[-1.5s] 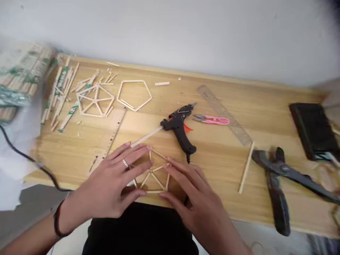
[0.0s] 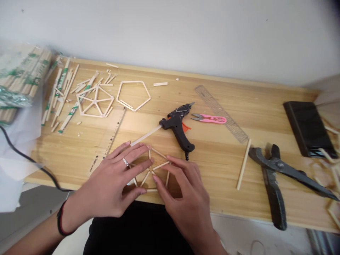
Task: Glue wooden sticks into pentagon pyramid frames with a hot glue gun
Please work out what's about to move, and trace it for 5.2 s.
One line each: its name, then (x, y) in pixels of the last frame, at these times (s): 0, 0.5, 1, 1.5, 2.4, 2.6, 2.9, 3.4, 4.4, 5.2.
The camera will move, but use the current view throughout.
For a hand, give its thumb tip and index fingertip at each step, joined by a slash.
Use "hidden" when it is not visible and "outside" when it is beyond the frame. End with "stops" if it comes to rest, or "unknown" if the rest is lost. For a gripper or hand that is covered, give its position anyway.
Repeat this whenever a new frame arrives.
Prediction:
wooden stick pentagon frame with spokes: (150, 170) (150, 170) (150, 170) (149, 170) (151, 169) (151, 169) (151, 168) (151, 165) (151, 162) (144, 167)
black hot glue gun: (177, 122) (177, 122) (177, 122) (177, 122) (177, 122) (177, 122) (177, 122) (175, 121) (233, 176) (185, 184)
right hand: (159, 173)/(161, 168) (160, 173)/(159, 165) (160, 173)/(159, 166) (160, 173)/(158, 166) (159, 173)/(170, 154) (159, 175)/(171, 155) (180, 171)/(176, 164) (174, 138)/(180, 123) (211, 172)/(205, 181) (174, 180)/(188, 195)

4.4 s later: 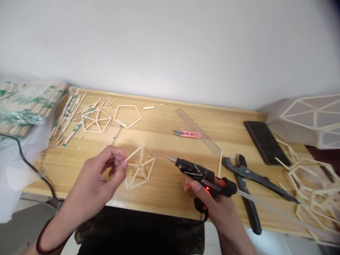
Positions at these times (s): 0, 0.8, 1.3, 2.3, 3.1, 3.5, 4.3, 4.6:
wooden stick pentagon frame with spokes: (140, 167) (132, 168) (131, 170) (131, 165) (139, 135) (152, 120) (156, 142) (157, 151)
black hot glue gun: (205, 179) (167, 187) (165, 186) (165, 186) (171, 152) (202, 127) (204, 127) (195, 130)
left hand: (125, 160)/(125, 162) (127, 168)/(134, 172) (126, 170)/(134, 172) (124, 163)/(129, 167) (129, 109)/(129, 111) (139, 101)/(136, 105) (147, 122)/(145, 126) (154, 131)/(151, 132)
right hand: (189, 177)/(187, 188) (160, 186)/(171, 198) (160, 188)/(170, 198) (159, 188)/(170, 198) (173, 158)/(174, 155) (188, 126)/(180, 132) (188, 127)/(181, 132) (173, 137)/(178, 141)

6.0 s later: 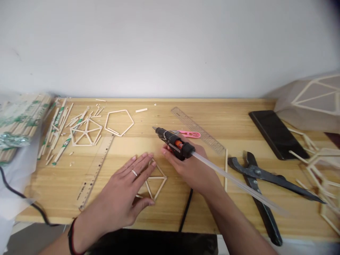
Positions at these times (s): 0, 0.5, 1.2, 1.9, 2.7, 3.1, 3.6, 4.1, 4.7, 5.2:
wooden stick pentagon frame with spokes: (148, 178) (147, 179) (147, 180) (145, 184) (142, 189) stops
black hot glue gun: (175, 144) (186, 173) (183, 175) (184, 179) (176, 203) (174, 205) (165, 195) stops
left hand: (153, 198)/(157, 164) (153, 198)/(157, 165) (145, 193)/(153, 162) (138, 203)/(142, 176) (138, 211)/(141, 178) (139, 209)/(145, 182) stops
right hand: (164, 147)/(165, 146) (168, 177)/(173, 176) (168, 176)/(171, 176) (166, 178)/(169, 179) (158, 205)/(164, 186) (159, 206)/(164, 190) (152, 195)/(163, 190) stops

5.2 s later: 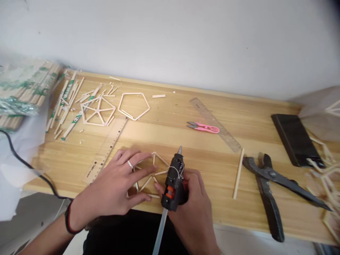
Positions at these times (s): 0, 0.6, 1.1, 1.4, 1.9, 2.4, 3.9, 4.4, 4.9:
wooden stick pentagon frame with spokes: (152, 176) (153, 175) (155, 175) (154, 174) (155, 175) (153, 175) (179, 131) (171, 136) (176, 146)
black hot glue gun: (174, 181) (173, 182) (208, 186) (217, 190) (216, 190) (206, 179) (244, 105) (222, 113) (236, 113)
left hand: (148, 190)/(158, 170) (143, 195)/(158, 183) (146, 193)/(158, 180) (145, 193)/(158, 181) (145, 194)/(158, 176) (138, 167)/(136, 164) (181, 122)/(170, 131) (178, 129)/(164, 138) (185, 147)/(169, 149)
right hand: (161, 179)/(172, 178) (165, 181)/(172, 178) (183, 177)/(186, 174) (196, 180)/(191, 178) (194, 179)/(191, 178) (185, 174)/(184, 168) (216, 110)/(212, 111) (194, 116)/(195, 119) (202, 118)/(208, 123)

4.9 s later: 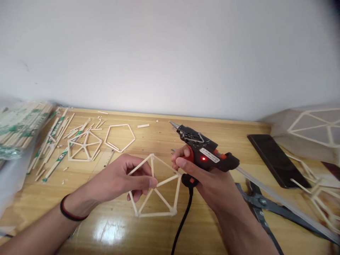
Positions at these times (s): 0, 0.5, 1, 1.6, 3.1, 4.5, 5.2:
wooden stick pentagon frame with spokes: (155, 186) (149, 184) (147, 178) (145, 177) (151, 191) (164, 182) (144, 132)
black hot glue gun: (203, 151) (218, 146) (205, 150) (194, 158) (192, 154) hidden (192, 182)
left hand: (162, 188)/(149, 190) (159, 182)/(146, 184) (153, 165)/(143, 174) (152, 164)/(144, 173) (154, 163)/(155, 162) (148, 164)/(143, 170) (136, 148)/(132, 153)
right hand: (175, 156)/(184, 158) (191, 149)/(202, 150) (177, 158)/(184, 154) (164, 161)/(172, 162) (166, 160)/(169, 159) unknown

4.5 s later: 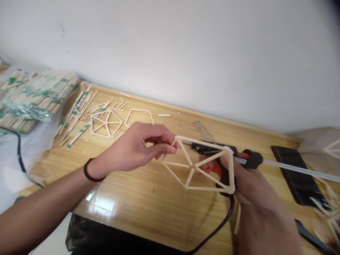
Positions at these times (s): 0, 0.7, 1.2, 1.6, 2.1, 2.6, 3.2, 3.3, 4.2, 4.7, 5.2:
wooden stick pentagon frame with spokes: (194, 166) (181, 115) (186, 114) (186, 115) (186, 114) (189, 117) (184, 111) (183, 109) (178, 105) (179, 108) (176, 104)
black hot glue gun: hidden (219, 174) (216, 172) (213, 170) (214, 169) (213, 168) (214, 168) (215, 168) (220, 168) (209, 170) (202, 176)
left hand: (178, 148)/(171, 152) (171, 129)/(162, 134) (169, 130)/(165, 133) (168, 132)/(165, 134) (164, 127)/(161, 130) (162, 126)/(160, 130) (164, 123)/(156, 127) (164, 122)/(155, 125) (160, 120)/(156, 124) (162, 124)/(156, 126) (164, 119)/(156, 123)

